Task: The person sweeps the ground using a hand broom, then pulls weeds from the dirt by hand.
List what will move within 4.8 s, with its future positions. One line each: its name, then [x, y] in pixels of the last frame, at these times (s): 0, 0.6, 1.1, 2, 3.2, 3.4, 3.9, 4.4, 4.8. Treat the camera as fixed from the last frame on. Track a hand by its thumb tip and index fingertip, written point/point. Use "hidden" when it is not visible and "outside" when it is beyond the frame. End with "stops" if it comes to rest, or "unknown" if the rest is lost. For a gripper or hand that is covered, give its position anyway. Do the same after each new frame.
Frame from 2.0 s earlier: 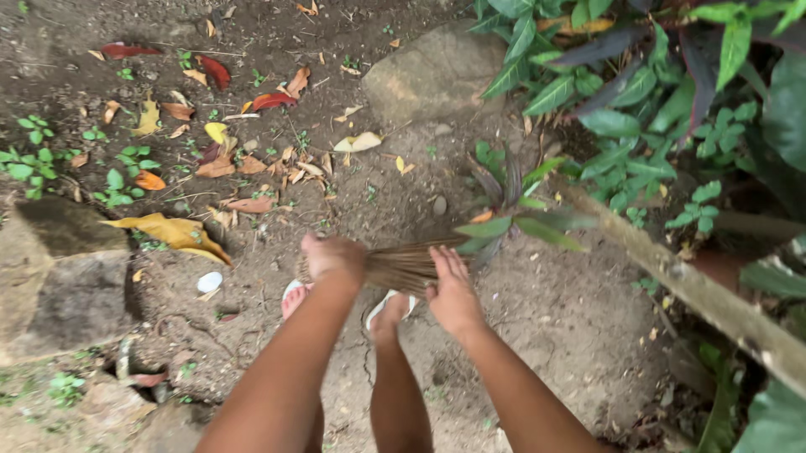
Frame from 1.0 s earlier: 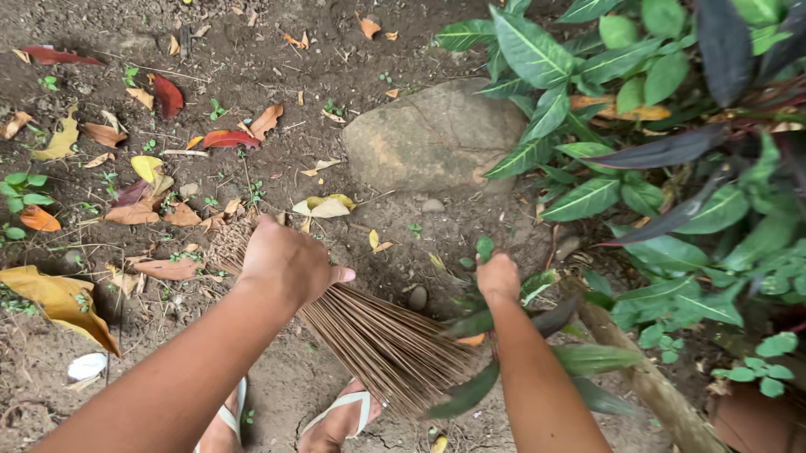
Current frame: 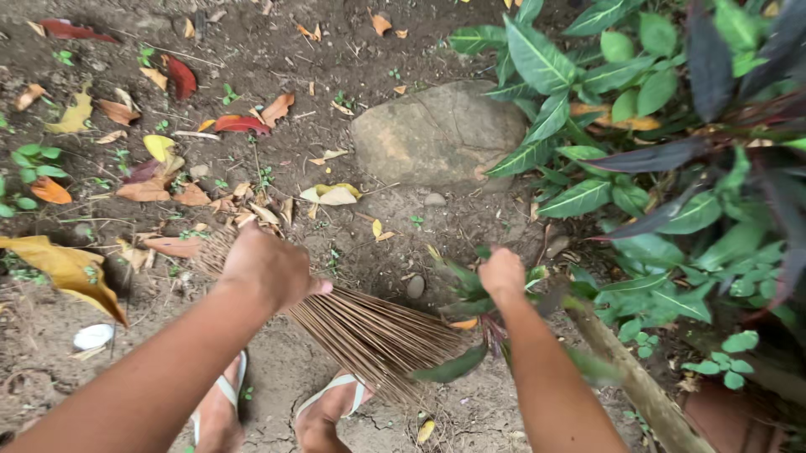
stick hand broom: [338, 321] [270, 337] outside [121, 421] outside outside [124, 272] outside [291, 163]
small green weed: [484, 253] [360, 249] hidden hidden hidden hidden hidden hidden hidden
left hand: [329, 294]/[274, 289] [178, 372]/[155, 320] outside outside outside outside [78, 445]/[56, 371] outside [255, 299]/[260, 281]
right hand: [485, 264]/[490, 256] [423, 294]/[442, 267] [404, 380]/[409, 367] outside/[387, 444] outside/[273, 442] outside [333, 386]/[322, 338] [367, 261]/[361, 235] [366, 236]/[361, 209]

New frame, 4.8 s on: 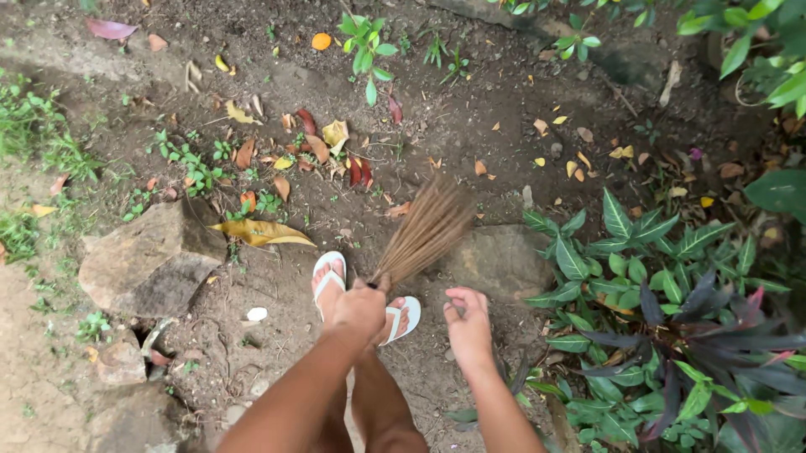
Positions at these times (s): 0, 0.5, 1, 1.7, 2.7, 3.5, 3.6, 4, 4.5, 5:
stick hand broom: [413, 245] [308, 186] [283, 195] [368, 193] [540, 174] [581, 172] [561, 152] [617, 161] [563, 152] [548, 141]
left hand: [371, 311]/[371, 301] [285, 260]/[282, 241] [262, 248]/[249, 245] [334, 240]/[320, 235] [511, 212]/[507, 204] [562, 181]/[560, 185] [536, 161]/[534, 164] [604, 184]/[602, 181] [574, 201]/[561, 185] [550, 173]/[543, 166]
right hand: [448, 307]/[450, 293] [446, 296]/[450, 284] [439, 287]/[443, 276] [468, 288]/[471, 276] [534, 255]/[547, 244] [604, 215]/[621, 208] [607, 209]/[623, 202] [605, 200]/[614, 192] stops

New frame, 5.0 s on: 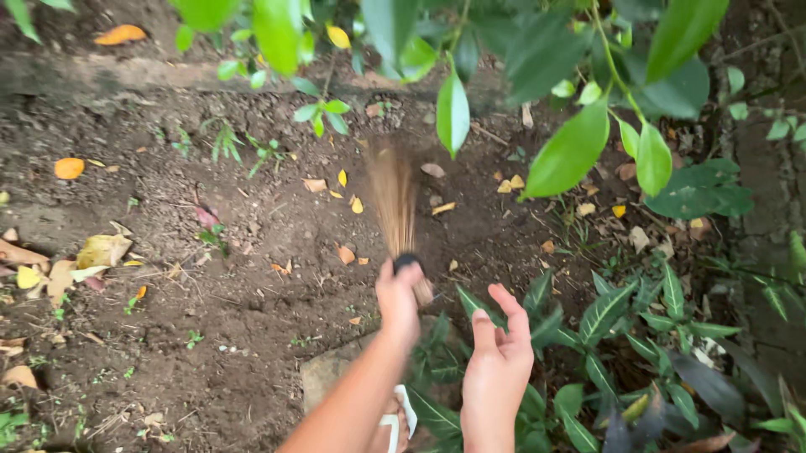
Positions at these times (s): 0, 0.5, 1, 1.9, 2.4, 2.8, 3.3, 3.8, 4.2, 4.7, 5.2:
stick hand broom: [398, 224] [442, 238] [469, 223] [402, 273] [400, 284] [365, 268] [427, 290] [288, 311] [137, 353] [299, 268] [109, 307]
left hand: [416, 268]/[408, 257] [448, 266]/[447, 253] [483, 263]/[472, 253] [457, 357]/[414, 325] [461, 364]/[409, 331] [368, 315]/[363, 300] [422, 367]/[406, 336] [324, 420]/[289, 389] [150, 429]/[160, 391] [285, 305]/[292, 297] [122, 395]/[129, 357]
right hand: [480, 316]/[491, 290] [481, 311]/[492, 286] [484, 310]/[495, 284] [466, 312]/[472, 288] [459, 314]/[463, 292] [448, 315]/[451, 294] [457, 323]/[451, 298] [418, 329]/[412, 303] [309, 343]/[306, 300] [306, 335]/[301, 299] [249, 330]/[242, 295]

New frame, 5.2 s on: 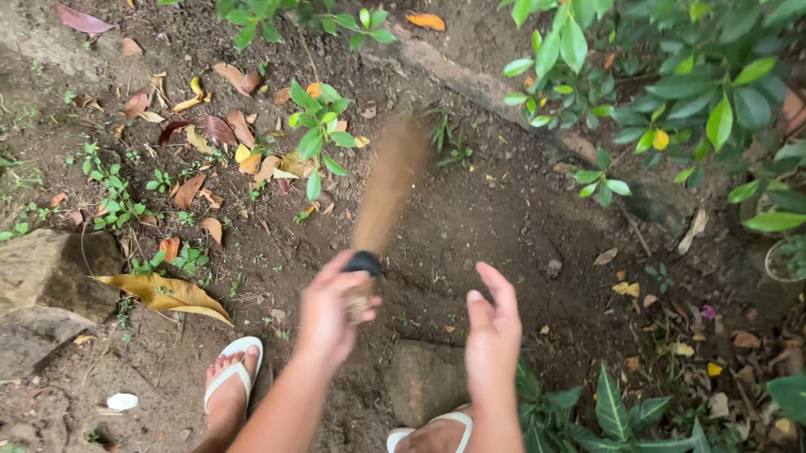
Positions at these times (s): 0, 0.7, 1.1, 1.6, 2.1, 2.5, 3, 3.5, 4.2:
stick hand broom: [382, 211] [314, 137] [446, 82] [414, 104] [229, 86] [285, 169] [364, 168] [543, 101] [535, 105]
left hand: [364, 277]/[359, 249] [289, 182]/[294, 160] [413, 112]/[417, 116] [398, 162]/[392, 145] [271, 138]/[238, 115] [273, 205]/[282, 206] [344, 222]/[348, 220] [545, 138]/[545, 130] [551, 180]/[522, 157]
right hand: [475, 295]/[481, 266] [451, 270]/[458, 236] [493, 275]/[501, 238] [469, 254]/[479, 218] [459, 264]/[476, 229] [444, 299]/[464, 264] [472, 262]/[488, 235] [559, 174]/[572, 147] [576, 140]/[587, 111]

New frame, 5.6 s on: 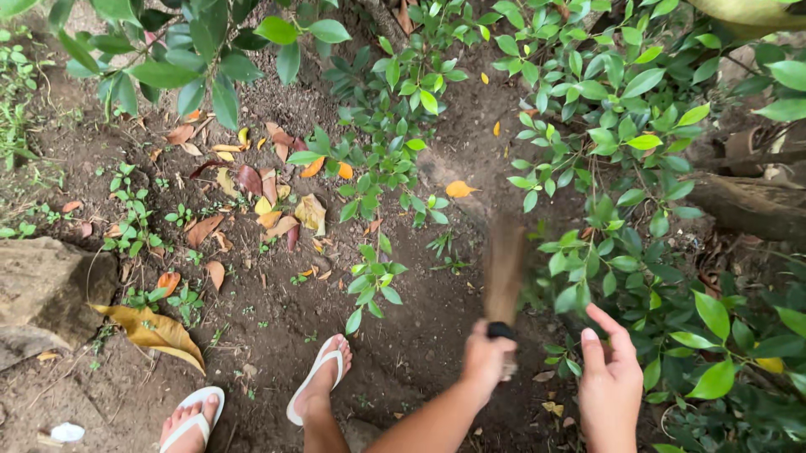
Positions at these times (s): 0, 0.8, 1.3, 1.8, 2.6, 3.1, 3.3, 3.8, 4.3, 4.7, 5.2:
stick hand broom: [502, 289] [432, 249] [430, 205] [423, 173] [359, 241] [486, 212] [503, 197] [469, 197] [275, 287] [250, 334] [579, 289]
long yellow-green leaf: [749, 13] [749, 13] [749, 13] [749, 13] [749, 13] [749, 13] [749, 13] [646, 77] [400, 169] [352, 192] [315, 209]
left hand: [515, 345]/[500, 325] [451, 325]/[427, 285] [416, 267]/[406, 248] [400, 220]/[407, 212] [374, 304]/[356, 277] [532, 172]/[523, 175] [566, 131]/[543, 154] [487, 137]/[483, 160] [208, 275]/[265, 267] [203, 307]/[259, 292] [799, 270]/[608, 201]
right hand: [586, 334]/[590, 310] [557, 318]/[563, 293] [558, 293]/[563, 264] [536, 286]/[538, 257] [521, 295]/[521, 270] [593, 187]/[623, 149] [659, 136]/[677, 107] [633, 138]/[642, 126] [410, 220]/[406, 200] [400, 278]/[388, 245] [793, 211]/outside

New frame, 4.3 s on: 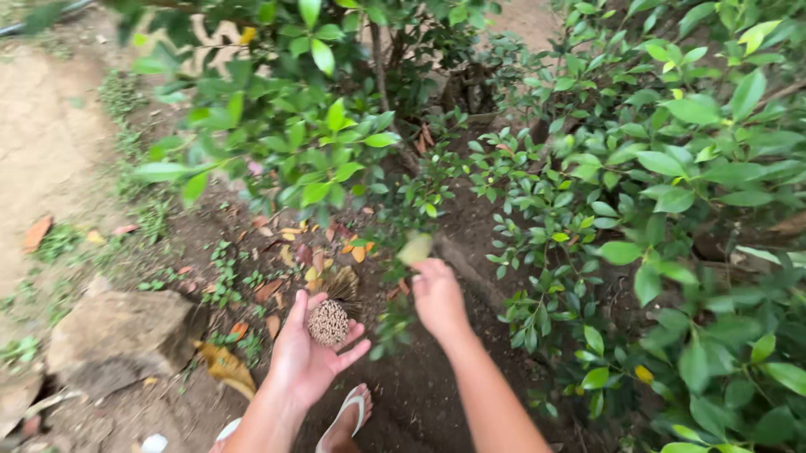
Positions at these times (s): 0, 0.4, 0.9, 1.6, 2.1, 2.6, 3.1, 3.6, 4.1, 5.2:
stick hand broom: [332, 308] [318, 331] [486, 285] [487, 312] [394, 350] [271, 364] [288, 333] [394, 310] [330, 246] [363, 288]
long yellow-green leaf: [416, 249] [378, 269] [346, 286] stops
pale brown dry leaf: hidden hidden hidden hidden [516, 304] [332, 268] stops
thin leafy shrub branch: [394, 321] [394, 321] [394, 321] [394, 321] [394, 321] [394, 321] [394, 321] [378, 211] [433, 226] [413, 217]
left hand: [299, 295]/[326, 298] [299, 308]/[324, 309] [552, 265]/[510, 250] [527, 271]/[545, 285] [372, 316]/[396, 318] [257, 372]/[265, 370] [315, 379]/[307, 359] [384, 341]/[391, 323] [313, 262]/[316, 264] [342, 294]/[344, 293]
right hand: [418, 277]/[416, 264] [411, 320]/[403, 297] [644, 266]/[676, 242] [651, 278]/[681, 253] [454, 345]/[461, 316] [358, 353]/[357, 316] [388, 330]/[389, 303] [415, 306]/[418, 296] [491, 303]/[489, 291] [460, 311]/[461, 297]

